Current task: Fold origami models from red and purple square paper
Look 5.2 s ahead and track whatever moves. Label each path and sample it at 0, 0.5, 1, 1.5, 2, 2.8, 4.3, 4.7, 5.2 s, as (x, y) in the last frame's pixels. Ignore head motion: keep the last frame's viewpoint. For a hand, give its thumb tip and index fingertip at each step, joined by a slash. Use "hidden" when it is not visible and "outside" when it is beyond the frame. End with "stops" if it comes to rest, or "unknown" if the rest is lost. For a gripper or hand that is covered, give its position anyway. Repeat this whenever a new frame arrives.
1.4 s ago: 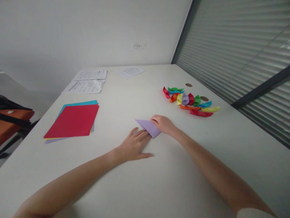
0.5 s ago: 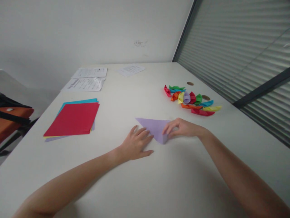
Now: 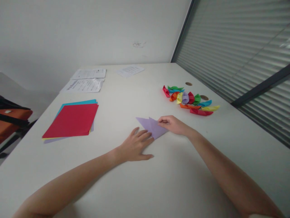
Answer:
purple paper folded into a triangle: (153, 127) (150, 125) (151, 125) (150, 125) (150, 125) (150, 125) (142, 125) (138, 123) (139, 125)
left hand: (152, 157)/(155, 139) (150, 155)/(152, 137) (152, 155)/(153, 137) (151, 155)/(152, 138) (152, 150)/(151, 134) (145, 138)/(142, 122) (137, 117)/(136, 113) (131, 113)/(130, 113) (133, 114)/(132, 114)
right hand: (156, 125)/(156, 127) (145, 119)/(146, 120) (144, 117)/(146, 118) (139, 119)/(147, 120) (139, 118)/(146, 119) (139, 118)/(146, 117) (136, 119)/(139, 119) (134, 119)/(137, 119) (135, 114)/(135, 118)

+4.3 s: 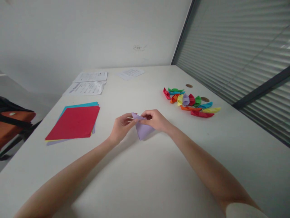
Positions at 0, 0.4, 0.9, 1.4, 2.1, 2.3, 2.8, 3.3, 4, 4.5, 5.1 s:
purple paper folded into a triangle: (144, 127) (139, 125) (141, 127) (140, 129) (140, 129) (140, 130) (142, 132) (141, 132) (149, 117) stops
left hand: (138, 119)/(137, 115) (133, 115)/(132, 115) (135, 116)/(134, 116) (134, 116)/(133, 116) (133, 115)/(133, 115) (134, 116)/(132, 115) (135, 117)/(134, 117) (135, 117)/(134, 117) (138, 123)/(136, 124) (136, 117)/(134, 115) (133, 116)/(131, 116)
right hand: (137, 121)/(140, 121) (135, 121)/(139, 121) (136, 116)/(136, 120) (137, 117)/(136, 121) (136, 119)/(135, 122) (136, 119)/(135, 122) (135, 119)/(135, 121) (136, 119)/(136, 123) (156, 97)/(155, 100) (158, 97)/(157, 101) (160, 97)/(158, 100)

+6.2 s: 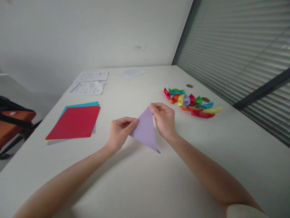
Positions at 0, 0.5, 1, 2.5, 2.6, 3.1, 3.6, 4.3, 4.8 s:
purple paper folded into a triangle: (145, 130) (146, 130) (146, 130) (141, 118) (140, 119) (143, 130) (141, 130) (145, 139) (144, 135)
left hand: (139, 120)/(138, 122) (139, 121)/(139, 122) (139, 120)/(139, 122) (128, 113)/(127, 114) (127, 112)/(126, 113) (139, 121)/(138, 121) (137, 118)/(136, 121) (143, 126)/(143, 129) (141, 126)/(144, 128)
right hand: (149, 104)/(149, 107) (150, 104)/(149, 107) (150, 104)/(149, 107) (158, 100)/(158, 104) (160, 98)/(159, 102) (141, 121)/(143, 124) (143, 117)/(143, 122) (140, 122)/(141, 126) (143, 116)/(144, 120)

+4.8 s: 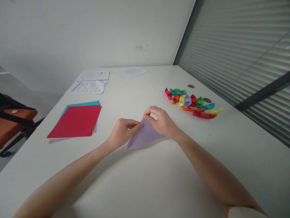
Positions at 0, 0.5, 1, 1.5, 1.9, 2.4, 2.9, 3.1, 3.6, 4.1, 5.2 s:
purple paper folded into a triangle: (145, 134) (153, 118) (146, 115) (144, 116) (147, 117) (146, 115) (140, 115) (141, 115) (140, 116) (142, 116) (140, 125)
left hand: (143, 125)/(145, 127) (138, 122)/(138, 122) (132, 111)/(132, 111) (126, 109)/(127, 108) (126, 108)/(127, 104) (125, 106)/(128, 105) (125, 107)/(127, 110) (123, 106)/(126, 107) (121, 105)/(123, 104) (122, 106)/(125, 104) (123, 107)/(126, 106)
right hand: (144, 115)/(145, 119) (157, 102)/(157, 105) (155, 101)/(154, 105) (152, 102)/(149, 105) (151, 103)/(151, 107) (151, 103)/(153, 105) (150, 105)/(151, 106) (150, 105)/(151, 106) (149, 106)/(151, 107) (150, 106)/(151, 107) (149, 114)/(143, 113)

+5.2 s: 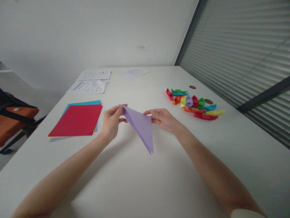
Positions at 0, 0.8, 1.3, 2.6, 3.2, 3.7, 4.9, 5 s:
purple paper folded into a triangle: (142, 125) (144, 140) (149, 135) (140, 127) (139, 126) (140, 127) (145, 127) (146, 127)
left hand: (125, 107)/(127, 106) (142, 122)/(139, 131) (140, 133)/(146, 126) (136, 149)/(139, 139) (134, 145)/(137, 137) (134, 137)/(135, 122) (142, 136)/(138, 125) (143, 136)/(139, 125)
right hand: (151, 115)/(145, 114) (144, 126)/(143, 128) (156, 127)/(157, 119) (140, 123)/(140, 123) (136, 121)/(140, 122) (135, 121)/(140, 122) (160, 127)/(161, 128) (159, 127)/(161, 128)

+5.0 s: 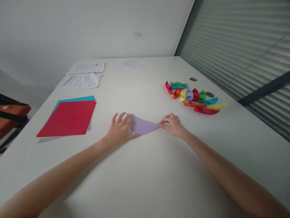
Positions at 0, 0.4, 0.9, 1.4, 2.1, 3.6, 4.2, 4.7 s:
left hand: (139, 135)/(134, 123) (139, 134)/(135, 123) (140, 132)/(135, 121) (140, 132)/(135, 119) (139, 132)/(135, 120) (135, 132)/(135, 120) (134, 150)/(139, 138) (131, 142)/(137, 133)
right hand: (157, 124)/(159, 125) (158, 124)/(159, 126) (157, 124)/(160, 126) (157, 123)/(160, 126) (162, 122)/(166, 123) (140, 154)/(138, 136) (141, 154)/(138, 135) (141, 150)/(139, 134)

